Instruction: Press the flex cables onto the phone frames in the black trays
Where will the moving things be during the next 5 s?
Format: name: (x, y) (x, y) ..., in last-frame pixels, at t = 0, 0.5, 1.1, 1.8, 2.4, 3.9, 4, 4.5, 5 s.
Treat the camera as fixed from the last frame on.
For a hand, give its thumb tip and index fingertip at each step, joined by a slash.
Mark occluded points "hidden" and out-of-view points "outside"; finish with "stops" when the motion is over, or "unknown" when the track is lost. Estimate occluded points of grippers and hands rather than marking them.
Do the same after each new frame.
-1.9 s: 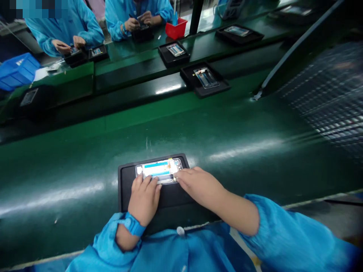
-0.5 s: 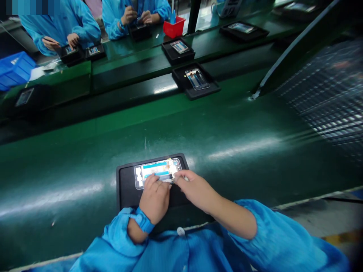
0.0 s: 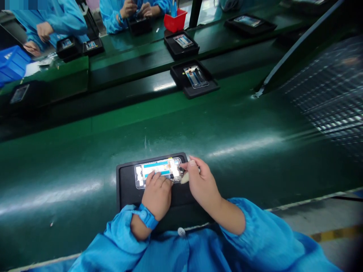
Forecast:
white pointed pressing tool: (188, 176) (186, 179) (184, 179) (176, 179) (185, 172) (185, 170) (184, 170) (183, 169) (177, 165)
left hand: (170, 183)/(172, 183) (169, 184)/(172, 182) (169, 184)/(173, 182) (167, 184)/(173, 182) (169, 182)/(172, 183) (163, 172)/(162, 165) (168, 170)/(169, 162) (164, 171)/(164, 171) (165, 172)/(167, 169)
right hand: (189, 162)/(186, 158) (189, 173)/(188, 165) (186, 174)/(182, 168) (175, 175)/(170, 178) (190, 162)/(188, 158) (192, 156)/(188, 154) (192, 156)/(188, 155) (187, 155)/(182, 154) (179, 156)/(176, 152)

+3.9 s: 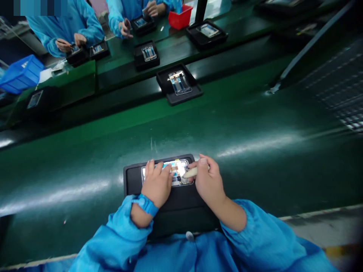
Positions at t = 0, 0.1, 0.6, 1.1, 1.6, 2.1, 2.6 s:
white pointed pressing tool: (192, 172) (192, 173) (190, 172) (184, 167) (183, 168) (171, 167) (183, 167)
right hand: (200, 158)/(196, 156) (199, 159)/(196, 157) (194, 157)/(189, 156) (186, 158)/(183, 154) (184, 161)/(181, 156) (169, 166)/(166, 169) (187, 156)/(183, 154)

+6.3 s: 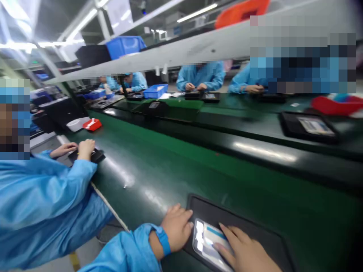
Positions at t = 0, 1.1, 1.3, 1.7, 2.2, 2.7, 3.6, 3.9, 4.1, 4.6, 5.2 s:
black tray: (235, 238) (224, 239) stops
phone frame: hidden (233, 234) (232, 237) (234, 237) (234, 237) (231, 237) (223, 232) stops
white pointed pressing tool: hidden (237, 263) outside outside outside outside (260, 269) (260, 269) (266, 265) (260, 253) (260, 252)
left hand: (189, 224)/(192, 211) (217, 247)/(223, 243) (228, 258)/(233, 259) (230, 260)/(232, 260) (231, 261)/(232, 263) (226, 257)/(230, 263) (229, 238)/(231, 238) (225, 236)/(225, 235) (229, 239)/(229, 237) stops

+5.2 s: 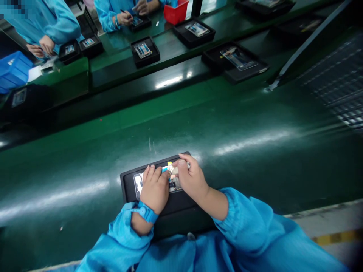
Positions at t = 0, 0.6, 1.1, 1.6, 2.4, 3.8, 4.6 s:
white pointed pressing tool: (179, 170) (169, 174) (178, 167) (168, 172) (176, 166) stops
right hand: (179, 161)/(177, 155) (163, 170)/(161, 171) (177, 157)/(176, 153) (162, 168)/(160, 167) (173, 156)/(172, 153) stops

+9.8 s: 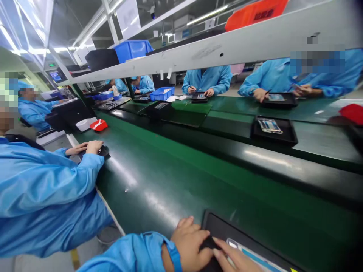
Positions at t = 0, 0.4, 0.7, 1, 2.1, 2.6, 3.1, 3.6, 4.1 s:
black tray: (250, 248) (224, 268) (224, 266) (226, 268) (222, 257) stops
phone frame: hidden outside (232, 258) (240, 262) outside (253, 269) (250, 267) (249, 266) (246, 262)
left hand: (213, 252)/(211, 232) (186, 248)/(198, 246) (174, 230)/(179, 224) (193, 239)/(195, 230) outside outside outside outside outside/(251, 266)

